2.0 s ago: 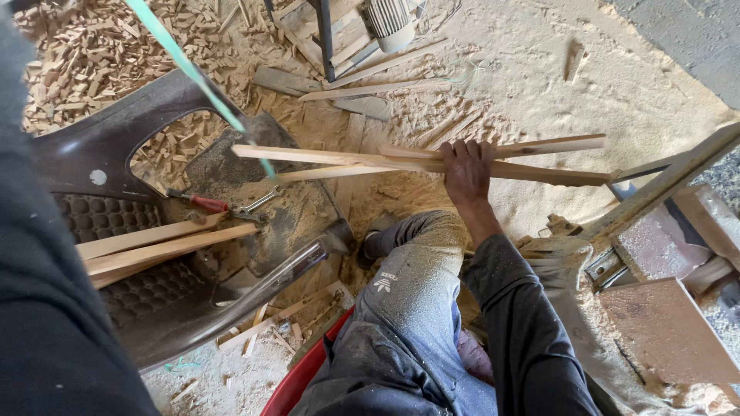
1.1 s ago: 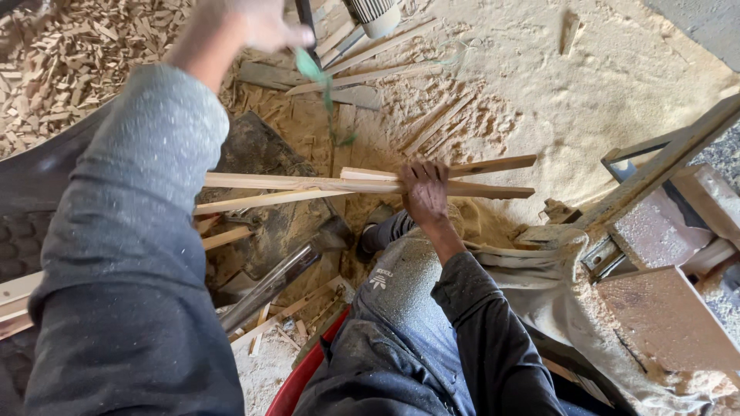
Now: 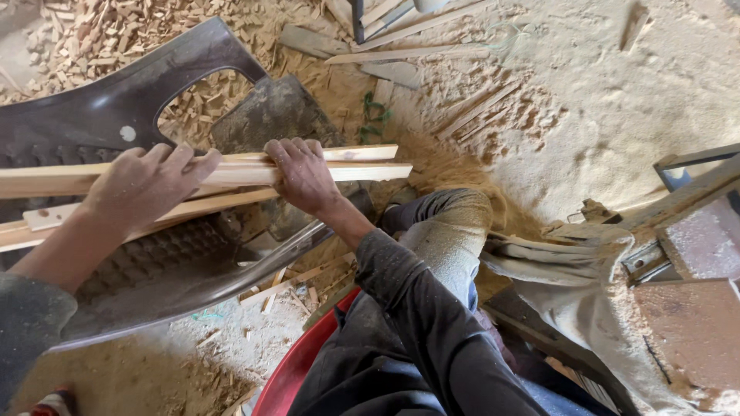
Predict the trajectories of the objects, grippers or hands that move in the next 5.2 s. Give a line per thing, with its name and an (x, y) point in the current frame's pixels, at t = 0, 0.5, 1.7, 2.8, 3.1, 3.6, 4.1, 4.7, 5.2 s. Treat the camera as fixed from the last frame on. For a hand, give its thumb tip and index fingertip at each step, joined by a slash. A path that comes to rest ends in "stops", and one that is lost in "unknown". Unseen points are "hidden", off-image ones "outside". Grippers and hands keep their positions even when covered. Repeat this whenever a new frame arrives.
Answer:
bundle of wooden strips: (185, 172) (67, 179) (64, 192) (276, 232) (276, 232) hidden hidden hidden hidden
long wooden strip with a knot: hidden hidden hidden (548, 65) (688, 56) outside (722, 68) outside outside
left hand: (194, 163)/(210, 151) (112, 172)/(138, 155) (87, 184)/(102, 160) (560, 60)/(542, 65) (727, 99)/(680, 92) outside outside outside outside
right hand: (278, 178)/(269, 152) (402, 197)/(434, 140) (486, 318)/(530, 270) (566, 368)/(596, 325) (684, 349)/outside outside outside outside outside

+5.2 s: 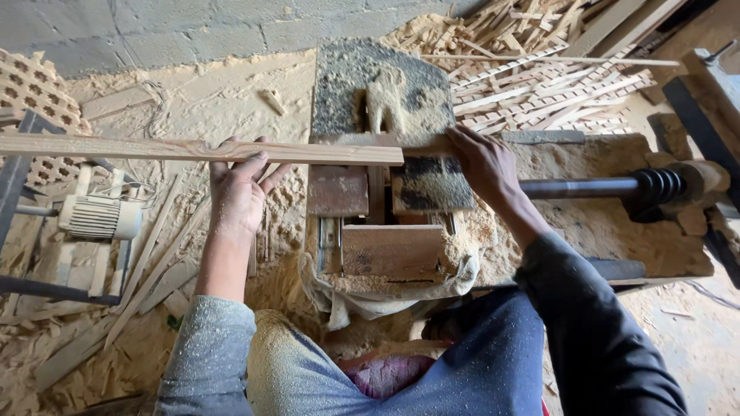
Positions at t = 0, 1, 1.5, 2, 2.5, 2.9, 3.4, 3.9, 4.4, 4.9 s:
long wooden strip with a knot: (185, 150) (217, 133) (214, 146) (199, 175) (195, 138) (217, 135) (233, 132) (237, 139) (227, 165) (229, 145)
sliding saw carriage with wooden fence: (382, 171) (378, 142) (381, 152) (384, 180) (381, 152) (381, 150) (382, 147) (383, 152) (384, 176) (383, 160)
left hand: (266, 153)/(238, 139) (301, 137)/(290, 152) (344, 150)/(334, 116) (342, 174)/(335, 145) (320, 146)/(294, 107) (259, 151)/(252, 137) (319, 143)/(305, 105) (350, 146)/(340, 117) (338, 165)/(340, 143) (330, 153)/(308, 112)
right hand: (451, 146)/(444, 129) (398, 124)/(425, 109) (401, 134)/(429, 119) (408, 158)/(433, 144) (405, 127)/(431, 115) (401, 127)/(431, 100) (413, 129)/(441, 109) (409, 127)/(440, 111) (424, 158)/(447, 140) (429, 147)/(446, 125)

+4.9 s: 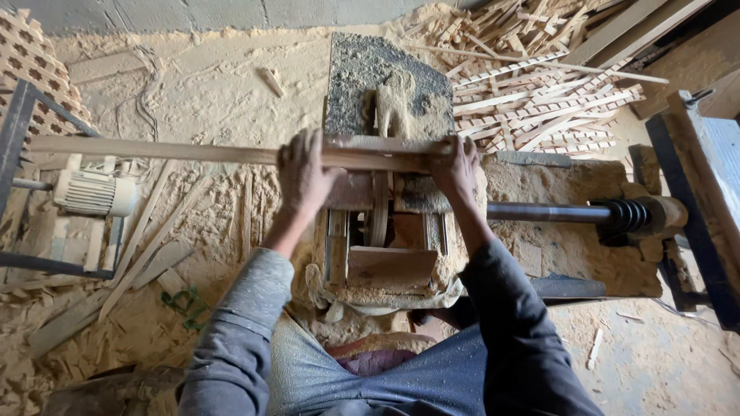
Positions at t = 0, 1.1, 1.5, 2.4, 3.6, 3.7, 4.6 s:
long wooden strip with a knot: (243, 154) (273, 149) (269, 170) (296, 145) (296, 179) (294, 183) (294, 192)
sliding saw carriage with wooden fence: (384, 171) (384, 165) (384, 185) (386, 160) (385, 193) (385, 196) (386, 205)
left hand: (338, 168)/(320, 131) (359, 159)/(348, 130) (361, 180)/(346, 149) (367, 159)/(348, 121) (362, 187)/(346, 158) (361, 192)/(346, 163) (364, 201)/(349, 169)
right hand: (428, 165)/(445, 146) (428, 153)/(450, 137) (432, 173)/(455, 158) (442, 147)/(472, 125) (436, 184)/(458, 180) (438, 188)/(461, 184) (444, 193)/(460, 184)

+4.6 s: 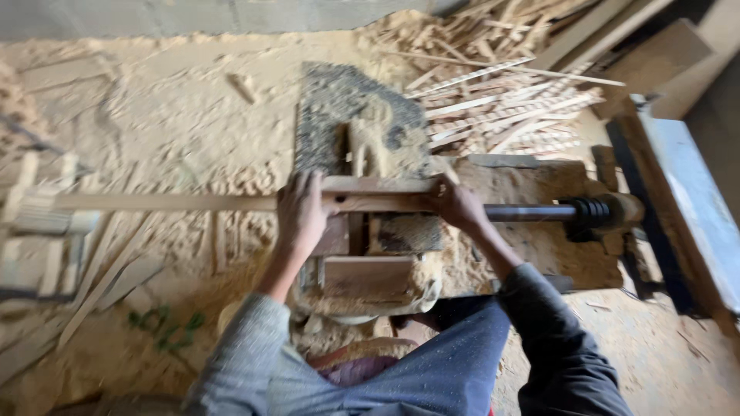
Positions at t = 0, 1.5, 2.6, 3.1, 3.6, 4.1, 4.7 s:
long wooden strip with a knot: (266, 202) (315, 182) (350, 162) (350, 170) (351, 185) (351, 203) (380, 164)
sliding saw carriage with wooden fence: (361, 213) (359, 193) (356, 172) (358, 182) (359, 197) (358, 214) (358, 173)
left hand: (338, 209)/(322, 177) (336, 186)/(321, 162) (336, 169)/(318, 133) (337, 175)/(320, 150) (336, 191)/(320, 164) (335, 209)/(317, 176) (334, 166)/(319, 136)
right hand: (417, 198)/(433, 189) (407, 183)/(429, 180) (432, 160)/(451, 145) (402, 172)/(425, 167) (404, 187)/(427, 182) (403, 196)/(423, 185) (431, 163)/(445, 147)

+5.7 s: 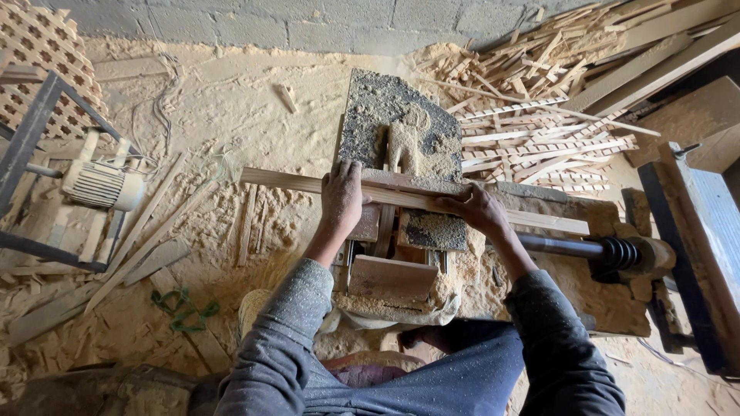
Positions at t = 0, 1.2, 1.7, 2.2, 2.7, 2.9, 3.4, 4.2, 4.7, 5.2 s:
long wooden strip with a knot: (410, 200) (438, 176) (439, 194) (437, 213) (437, 195) (447, 177) (466, 184) (467, 210) (465, 211) (487, 184)
sliding saw carriage with wooden fence: (392, 208) (391, 180) (390, 198) (388, 217) (390, 200) (390, 181) (389, 182) (389, 209) (388, 213) (391, 179)
left hand: (368, 199)/(359, 170) (372, 172)/(360, 145) (371, 188)/(359, 165) (368, 209)/(356, 182) (368, 191)/(356, 164) (371, 173)/(359, 142) (369, 176)/(357, 148) (366, 200)/(355, 174) (365, 206)/(354, 177) (373, 176)/(361, 141)
right hand: (434, 203)/(459, 202) (453, 179)/(469, 164) (435, 196)/(459, 196) (437, 209)/(460, 212) (438, 189)/(458, 180) (442, 175)/(463, 163) (442, 184)/(454, 178) (439, 203)/(459, 206) (436, 207)/(457, 205) (459, 178)/(480, 165)

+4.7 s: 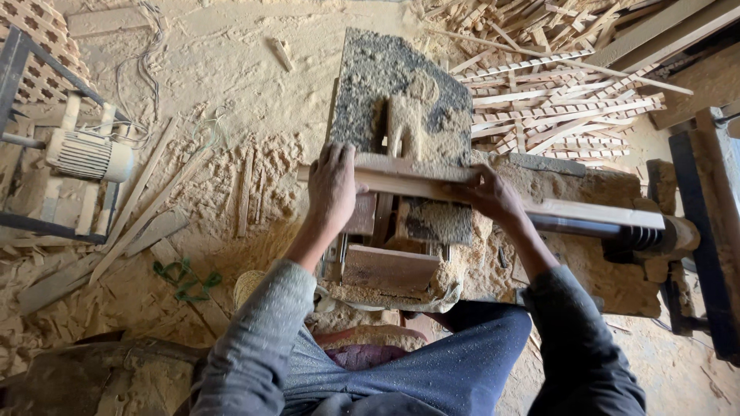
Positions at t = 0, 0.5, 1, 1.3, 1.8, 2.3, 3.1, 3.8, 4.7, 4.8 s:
long wooden strip with a knot: (474, 195) (501, 165) (503, 171) (501, 184) (502, 209) (502, 178) (533, 186) (539, 202) (553, 247) (570, 247)
sliding saw carriage with wooden fence: (388, 196) (392, 158) (391, 166) (390, 178) (388, 204) (391, 174) (391, 174) (391, 188) (390, 218) (390, 218)
left hand: (363, 188)/(351, 156) (372, 155)/(359, 115) (372, 156)/(356, 124) (371, 167)/(356, 136) (366, 192)/(351, 159) (369, 166)/(355, 131) (380, 151)/(360, 135) (381, 163)/(359, 146) (377, 224)/(382, 227) (383, 251)/(389, 247)
right hand: (441, 191)/(465, 187) (469, 158)/(493, 141) (441, 161)/(463, 160) (442, 173)/(464, 174) (445, 197)/(464, 191) (447, 166)/(466, 162) (474, 171)/(497, 152) (478, 181)/(495, 169) (505, 243)/(514, 225) (522, 242)/(535, 230)

